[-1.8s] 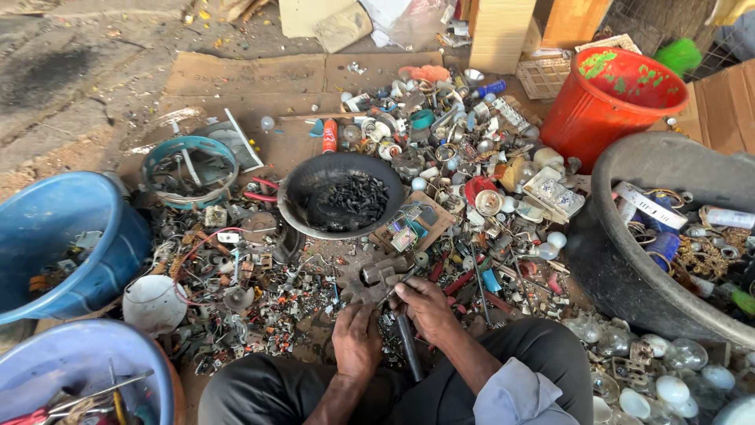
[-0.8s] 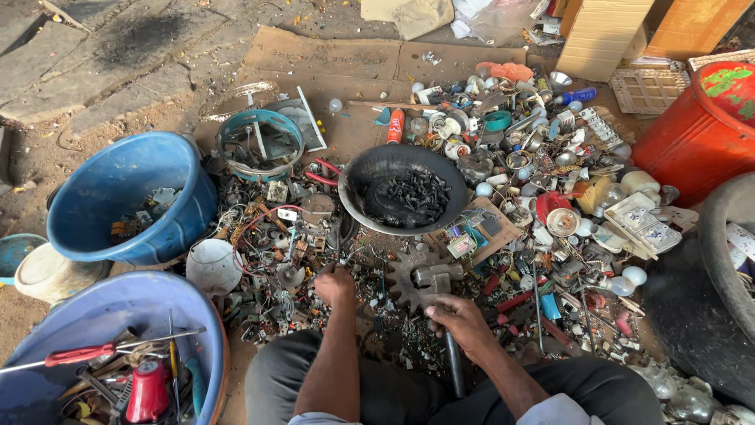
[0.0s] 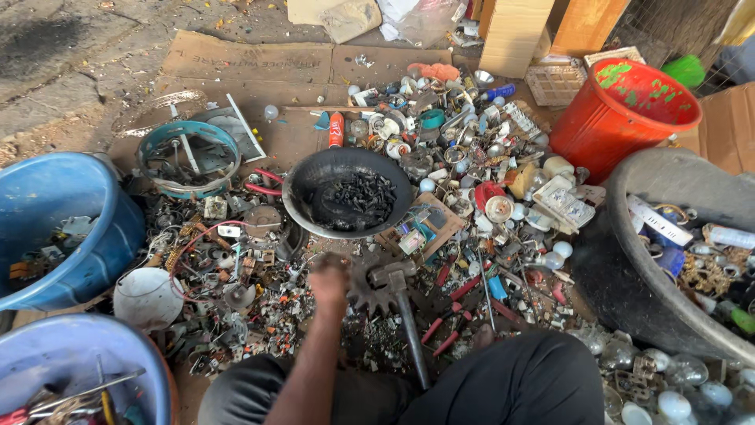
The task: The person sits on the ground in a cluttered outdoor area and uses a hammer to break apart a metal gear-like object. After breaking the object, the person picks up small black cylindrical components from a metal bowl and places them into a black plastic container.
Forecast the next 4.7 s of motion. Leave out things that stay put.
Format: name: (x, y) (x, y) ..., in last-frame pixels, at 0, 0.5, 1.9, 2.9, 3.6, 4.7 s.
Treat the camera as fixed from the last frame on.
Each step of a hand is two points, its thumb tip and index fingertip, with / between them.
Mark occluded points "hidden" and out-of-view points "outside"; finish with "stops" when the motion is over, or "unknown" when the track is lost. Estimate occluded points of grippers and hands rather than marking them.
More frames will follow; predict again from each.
left hand: (339, 256)/(345, 257) (328, 237)/(330, 240) (285, 222)/(273, 221) (282, 237)/(273, 218) (214, 256)/(206, 243) (198, 249)/(201, 241)
right hand: (573, 383)/(574, 377) (582, 346)/(596, 336) (387, 320)/(406, 309) (395, 326)/(419, 328) (393, 328)/(413, 328) (391, 322)/(413, 325)

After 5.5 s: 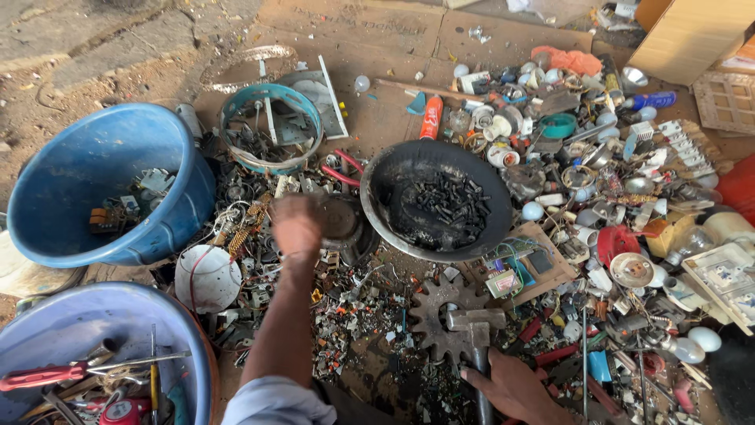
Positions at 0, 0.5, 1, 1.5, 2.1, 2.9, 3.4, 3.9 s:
round speaker with green cone: (340, 224) (348, 224) (331, 225) (256, 223) (251, 259) (249, 274) (420, 364) (449, 422)
left hand: (321, 215)/(310, 196) (358, 237)/(348, 189) (324, 238)/(311, 202) (232, 232)/(224, 214) (238, 264)/(222, 249) (261, 252)/(266, 245) (394, 340)/(413, 317) (325, 312)/(320, 293)
right hand: (466, 371)/(489, 376) (466, 375)/(489, 378) (466, 374)/(485, 376) (468, 377)/(491, 374) (312, 286)/(324, 271) (295, 282)/(306, 262) (448, 292)/(448, 314) (482, 363)/(475, 370)

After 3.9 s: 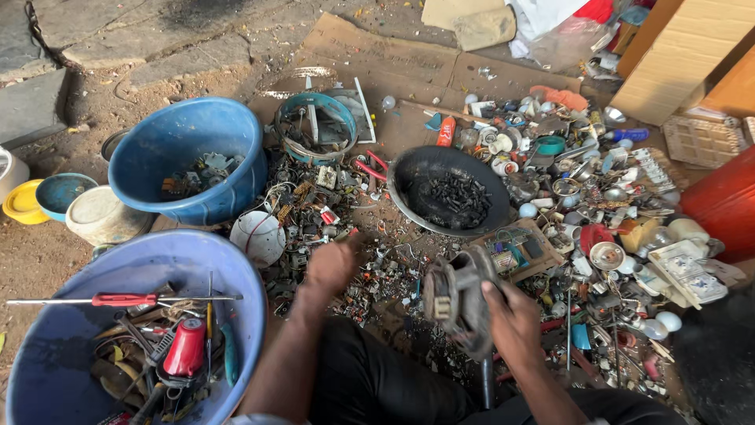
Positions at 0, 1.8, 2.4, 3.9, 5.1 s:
round speaker with green cone: (462, 301) hidden (457, 351) (462, 164) (468, 195)
left hand: (363, 260)/(359, 248) (382, 260)/(393, 252) (404, 279)/(418, 261) (430, 265)/(424, 267) (433, 272)/(428, 274)

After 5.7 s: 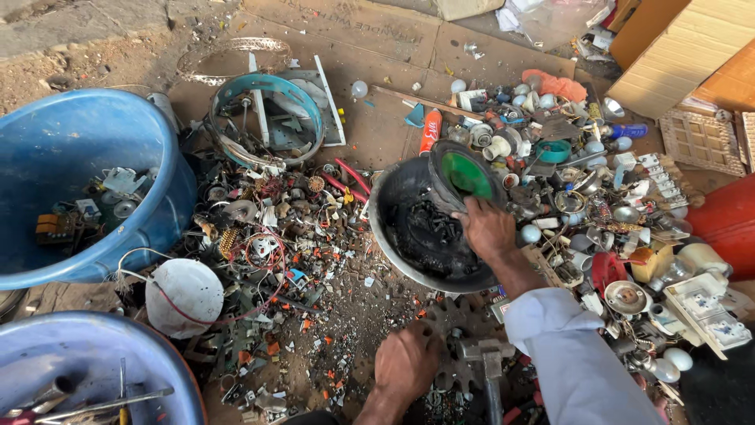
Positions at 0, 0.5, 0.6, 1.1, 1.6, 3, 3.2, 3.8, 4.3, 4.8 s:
round speaker with green cone: (466, 179) (434, 194) (442, 188) (474, 233) (450, 242) (460, 176) (500, 189) (429, 299) (356, 318) (353, 331)
left hand: (436, 337)/(427, 333) (434, 340)/(425, 335) (433, 339)/(425, 334) (435, 337)/(425, 335) (427, 334)/(422, 334) (438, 336)/(427, 332) (434, 334)/(425, 327) (348, 294)/(367, 295) (303, 309)/(310, 308) (307, 318)/(310, 316)
right hand: (457, 213)/(466, 201) (434, 228)/(442, 218) (443, 222)/(450, 212) (484, 274)/(489, 263) (465, 283)/(471, 271) (466, 206)/(477, 198) (501, 211)/(507, 201) (486, 313)/(469, 307) (405, 317)/(384, 320) (396, 353)/(395, 340)

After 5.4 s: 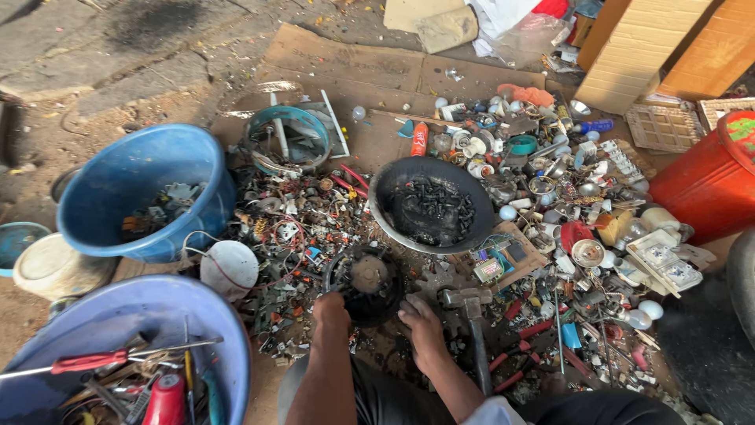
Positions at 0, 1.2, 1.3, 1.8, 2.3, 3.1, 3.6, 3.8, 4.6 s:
blackened metal bowl: (432, 204) (428, 226) (437, 236) (485, 344) (497, 353) (493, 346) stops
left hand: (334, 285)/(332, 287) (390, 255)/(384, 251) (394, 270)/(383, 260) (428, 379)/(427, 360) (438, 384)/(439, 362) (436, 381)/(435, 359) stops
right hand: (403, 310)/(409, 295) (439, 289)/(441, 286) (442, 310)/(445, 305) (472, 291)/(475, 277) (577, 315)/(565, 312) (460, 354)/(459, 342) (512, 349)/(504, 335) (517, 304)/(515, 297) (542, 321)/(546, 311)

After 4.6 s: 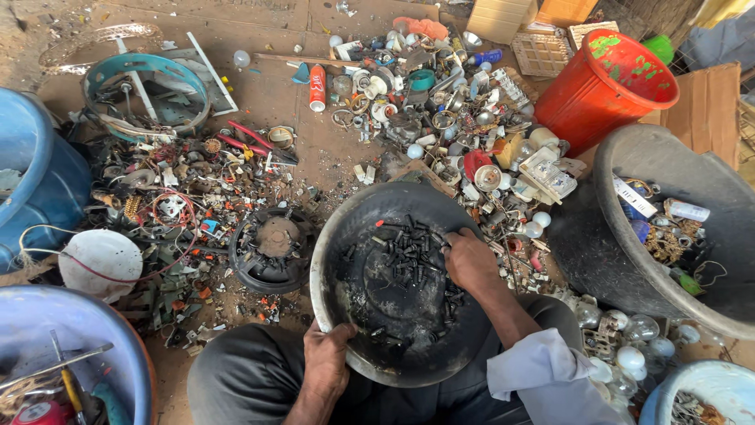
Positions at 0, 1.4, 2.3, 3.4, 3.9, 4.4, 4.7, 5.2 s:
blackened metal bowl: (402, 283) (402, 274) (399, 278) (400, 275) (397, 271) stops
right hand: (446, 252)/(448, 242) (270, 237)/(253, 234) (462, 261)/(462, 241) (469, 241)/(467, 233) (453, 276)/(455, 259) (453, 289)/(462, 266) (438, 292)/(445, 285) (455, 288)/(450, 273)

